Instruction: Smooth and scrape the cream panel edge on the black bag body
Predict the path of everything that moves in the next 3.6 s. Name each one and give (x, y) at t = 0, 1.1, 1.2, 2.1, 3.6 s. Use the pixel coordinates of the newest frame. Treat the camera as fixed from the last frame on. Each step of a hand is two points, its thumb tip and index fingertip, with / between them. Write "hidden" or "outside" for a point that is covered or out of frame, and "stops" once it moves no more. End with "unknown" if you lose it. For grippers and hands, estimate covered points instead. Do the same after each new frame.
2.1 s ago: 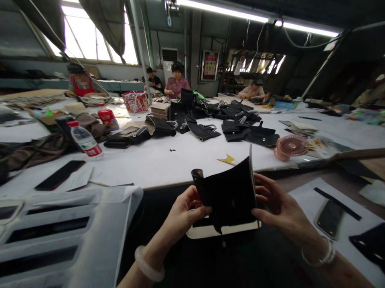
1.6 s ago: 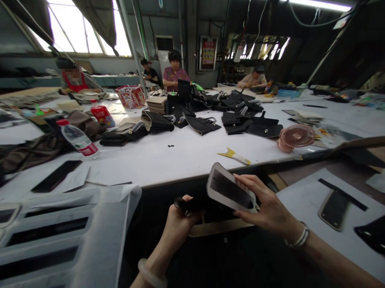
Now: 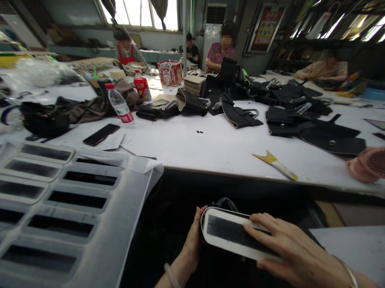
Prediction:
black bag body with cream-edged panel: (238, 235) (253, 234) (255, 235) (253, 236) (256, 239)
left hand: (197, 209)/(210, 208) (197, 209)/(212, 209) (198, 209)/(212, 209) (197, 208)/(212, 208) (200, 214)/(212, 216)
right hand: (265, 253)/(243, 227) (226, 232)/(213, 221) (226, 234)/(213, 221) (220, 232)/(210, 226) (216, 228)/(205, 214)

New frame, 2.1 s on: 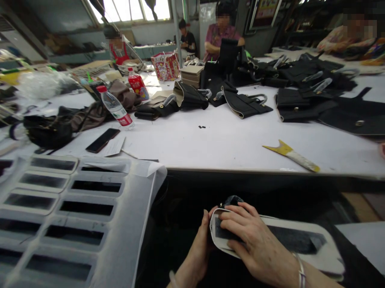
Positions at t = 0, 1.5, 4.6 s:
black bag body with cream-edged panel: (271, 242) (275, 245) (271, 234)
left hand: (205, 212)/(221, 209) (209, 219)/(222, 218) (216, 215)/(214, 202)
right hand: (232, 239)/(220, 234) (227, 234)/(214, 220) (224, 233)/(217, 222)

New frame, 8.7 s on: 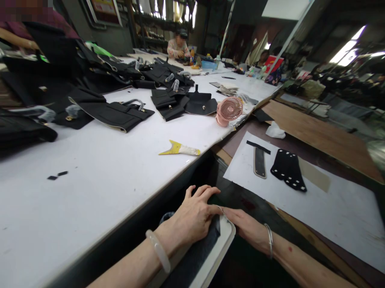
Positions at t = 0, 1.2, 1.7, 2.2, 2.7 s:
black bag body with cream-edged panel: (196, 254) (193, 255) (188, 263) (193, 254) (193, 257)
left hand: (211, 213)/(225, 216) (172, 255)/(182, 228) (162, 268)/(164, 245) (184, 242)/(187, 228) (183, 245)/(185, 233)
right hand: (222, 209)/(210, 209) (216, 212)/(211, 203) (217, 214)/(209, 205) (194, 198)/(196, 213) (198, 213)/(192, 216)

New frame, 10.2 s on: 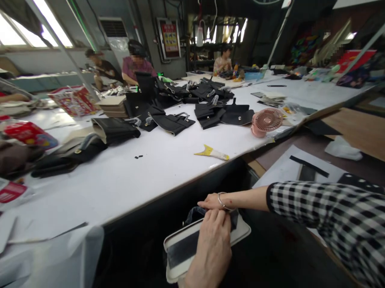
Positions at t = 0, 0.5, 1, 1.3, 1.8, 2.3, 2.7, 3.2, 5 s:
black bag body with cream-edged panel: (203, 242) (210, 238) (215, 236) (214, 237) (212, 239) (213, 238) (210, 240) (207, 238) (202, 241)
left hand: (225, 229)/(233, 213) (176, 220)/(180, 228) (184, 217)/(185, 218) (183, 215)/(185, 216) (185, 220)/(187, 223) (185, 223)/(186, 224) (183, 223)/(183, 225) (182, 233)/(180, 241) (229, 235)/(230, 241)
right hand: (196, 205)/(207, 211) (194, 205)/(205, 213) (190, 214)/(200, 225) (190, 220)/(191, 225) (181, 228)/(177, 236) (172, 232)/(177, 244) (173, 237)/(169, 241) (196, 225)/(190, 223) unknown

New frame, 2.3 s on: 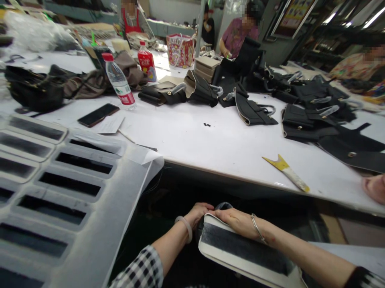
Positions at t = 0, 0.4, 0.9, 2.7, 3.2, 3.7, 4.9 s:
black bag body with cream-edged panel: (245, 250) (242, 249) (250, 250) (243, 246) (248, 244) (237, 239) (242, 243)
left hand: (216, 209)/(214, 210) (215, 208)/(213, 209) (229, 223)/(220, 225) (275, 270)/(273, 276) (274, 266)/(274, 278) (274, 265)/(275, 276) (256, 262)/(257, 269)
right hand: (216, 211)/(209, 222) (214, 216)/(203, 213) (242, 227)/(229, 216) unknown

